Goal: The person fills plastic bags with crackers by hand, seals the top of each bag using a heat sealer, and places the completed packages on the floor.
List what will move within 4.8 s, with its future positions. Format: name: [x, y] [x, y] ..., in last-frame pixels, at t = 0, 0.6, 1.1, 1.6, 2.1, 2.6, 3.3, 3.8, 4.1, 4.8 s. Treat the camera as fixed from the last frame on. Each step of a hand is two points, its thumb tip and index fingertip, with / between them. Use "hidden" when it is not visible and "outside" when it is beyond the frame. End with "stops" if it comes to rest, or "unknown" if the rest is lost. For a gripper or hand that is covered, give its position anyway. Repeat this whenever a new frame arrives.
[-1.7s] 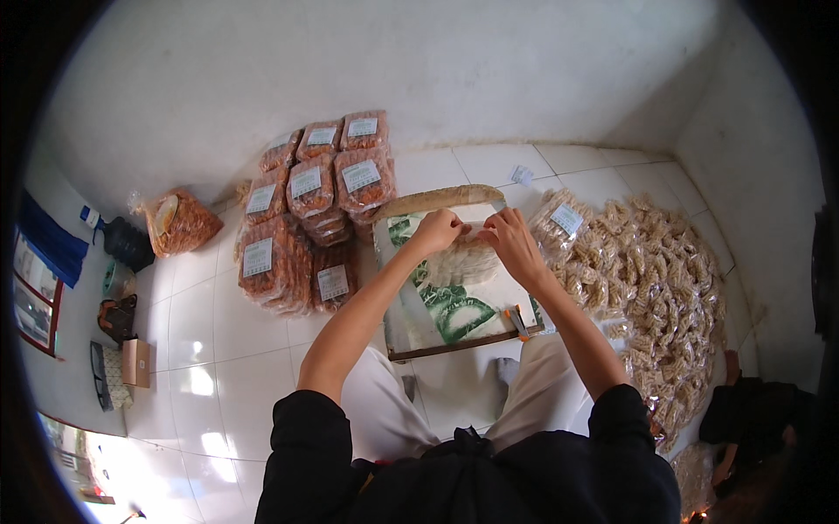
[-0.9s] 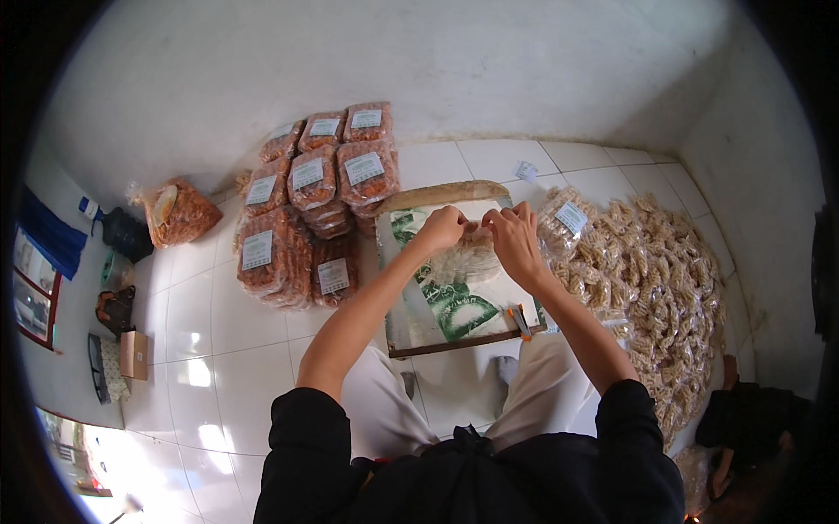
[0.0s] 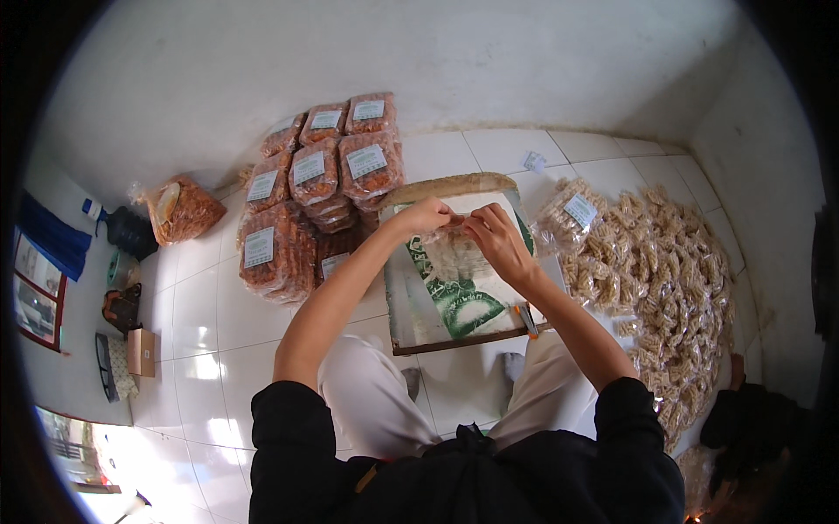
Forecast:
labeled clear bag of pale crackers: [456, 250] [470, 252] [476, 252] [472, 254] [471, 254] [474, 255] [469, 252] [469, 256] [476, 258] [483, 285]
left hand: [448, 224]/[458, 227] [458, 236]/[460, 227] [463, 238]/[465, 227] [467, 236]/[466, 228] [467, 241]/[468, 228] [469, 242]/[468, 228] [465, 239]/[464, 226] [461, 233]/[463, 226] [471, 241]/[472, 232] [468, 298]/[473, 283]
right hand: [470, 233]/[469, 225] [483, 215]/[491, 209] [480, 222]/[493, 221] [489, 233]/[493, 220] [500, 245]/[495, 234] [494, 244]/[491, 233] [489, 225]/[490, 225] [481, 238]/[486, 225] [490, 246]/[495, 236] [493, 296]/[491, 290]

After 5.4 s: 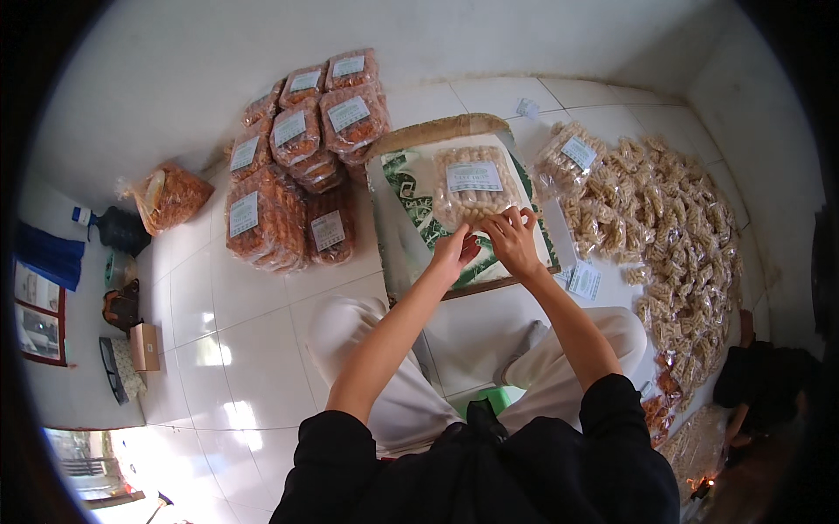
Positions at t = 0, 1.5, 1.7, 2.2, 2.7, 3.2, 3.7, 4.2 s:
orange and metal stapler: [529, 259] [529, 259] [529, 259] [529, 259] [529, 259] [531, 247] [503, 247] [500, 241]
left hand: [468, 221]/[470, 230] [481, 223]/[483, 228] [475, 223]/[478, 227] [472, 221]/[477, 222] [476, 226]/[477, 228] [485, 223]/[484, 225] [485, 225]/[485, 227] [482, 230]/[488, 228]
right hand: [490, 232]/[484, 224] [495, 237]/[494, 219] [493, 230]/[491, 217] [493, 228]/[488, 218] [527, 236]/[536, 218] [514, 253]/[532, 239] [504, 225]/[493, 234] [497, 219]/[490, 230]

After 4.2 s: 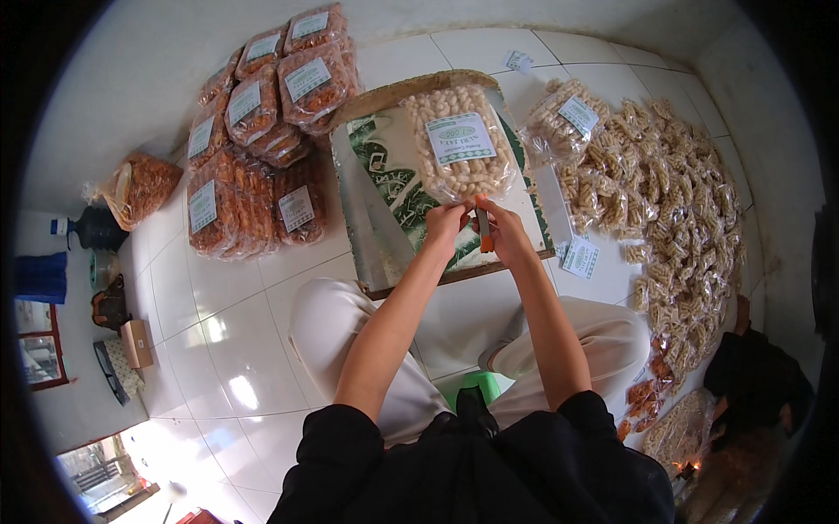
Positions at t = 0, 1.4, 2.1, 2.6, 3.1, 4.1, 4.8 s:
labeled clear bag of pale crackers: [461, 144] [461, 148] [457, 148] [446, 154] [456, 156] [453, 153] [444, 155]
orange and metal stapler: [484, 228] [474, 231] hidden hidden [497, 229] [485, 225] [508, 245]
left hand: [464, 206]/[471, 203] [464, 205]/[464, 214] [454, 197]/[458, 206] [450, 196]/[456, 201] [470, 213]/[470, 215] [473, 211]/[471, 213] [437, 177]/[447, 182]
right hand: [481, 196]/[473, 207] [475, 206]/[467, 212] [482, 209]/[484, 194] [471, 213]/[464, 204] [509, 218]/[513, 210] [483, 208]/[482, 213] [484, 171]/[487, 159]

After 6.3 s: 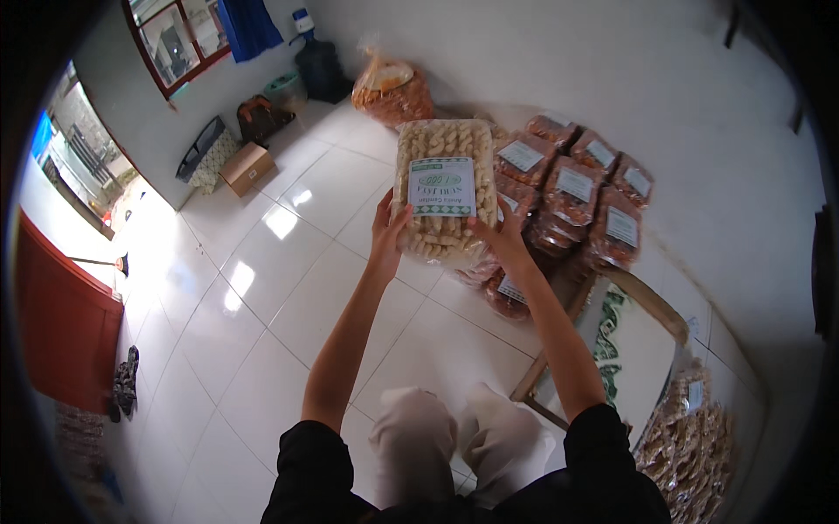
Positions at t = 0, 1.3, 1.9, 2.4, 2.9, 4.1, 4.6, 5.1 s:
labeled clear bag of pale crackers: [444, 190] [468, 172] [477, 170] [477, 170] [477, 170] hidden hidden hidden
stack of flat clear plastic bags: [643, 436] [643, 436] [643, 436] [643, 436] [643, 436] [643, 436] [643, 436] [631, 422]
left hand: [409, 204]/[395, 189] [442, 173]/[447, 166] [396, 180]/[399, 172] [205, 256]/[208, 261] [325, 216]/[336, 220] [660, 425]/[656, 419] [661, 455]/[659, 450] [628, 443]/[622, 423]
right hand: [467, 218]/[493, 195] [468, 188]/[482, 185] [546, 176]/[548, 173] outside [222, 496]/[221, 487] unknown

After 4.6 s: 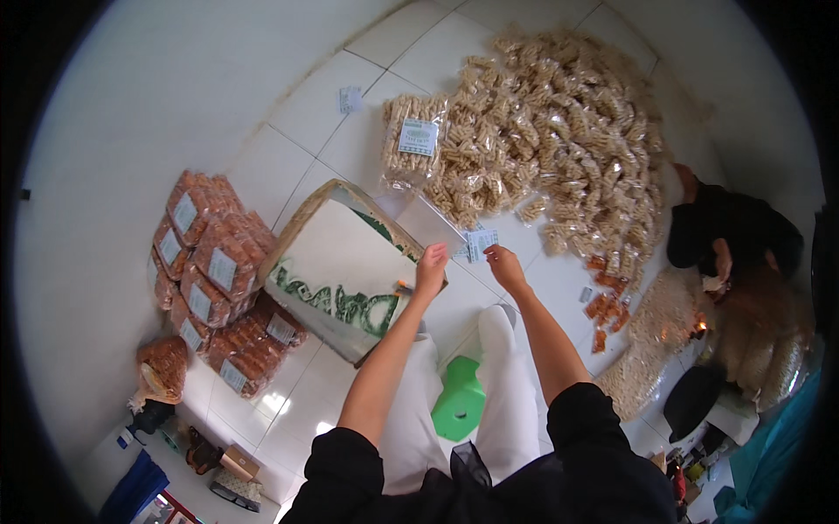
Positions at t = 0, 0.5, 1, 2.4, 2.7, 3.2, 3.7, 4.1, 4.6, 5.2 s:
single empty clear plastic bag: hidden [425, 214] [435, 215] [493, 313] [510, 309] [515, 302] [545, 246] [503, 312] [362, 316] [297, 372]
stack of flat clear plastic bags: [427, 223] [422, 220] [435, 204] [484, 275] [500, 274] [508, 276] [462, 214] [445, 276] [410, 305] [410, 305]
left hand: [449, 250]/[446, 242] [450, 216]/[425, 219] [445, 192]/[441, 199] [470, 256]/[461, 250] [489, 251]/[482, 244] [514, 247]/[510, 231] [454, 203]/[444, 188] [447, 239]/[427, 200] [337, 281]/[337, 273] [292, 329]/[283, 314]
right hand: [489, 256]/[486, 252] [457, 224]/[460, 220] [467, 205]/[466, 202] [531, 247]/[530, 240] [532, 253]/[535, 239] [524, 248]/[526, 246] [617, 256]/[619, 250] [568, 257]/[562, 241] [433, 240]/[410, 202] [332, 308]/[321, 287]

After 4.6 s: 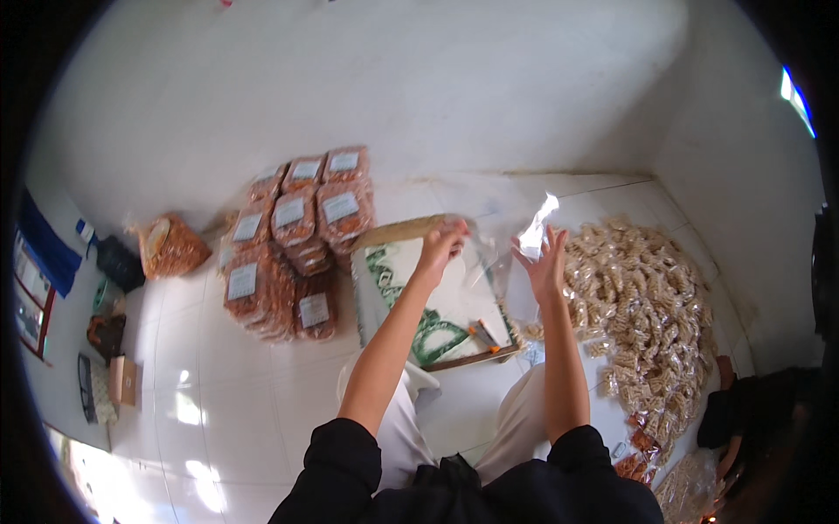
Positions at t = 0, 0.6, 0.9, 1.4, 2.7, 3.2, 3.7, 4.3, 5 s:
single empty clear plastic bag: [501, 229] [421, 219] [432, 252] [478, 283] [447, 283] [430, 246] [420, 276] [417, 282] [417, 282]
left hand: [469, 235]/[469, 234] [401, 236]/[395, 231] [378, 217]/[366, 207] [463, 278]/[472, 274] [421, 252]/[423, 252] [369, 233]/[384, 215] [395, 307]/[397, 296] [586, 298]/[583, 268] [603, 352]/[613, 329]
right hand: [566, 231]/[546, 227] [454, 243]/[453, 230] [493, 287]/[482, 288] [508, 273]/[508, 230] [485, 263]/[479, 260] [494, 244]/[477, 231] [454, 300]/[447, 291] [612, 326]/[617, 317] [612, 350]/[632, 344]

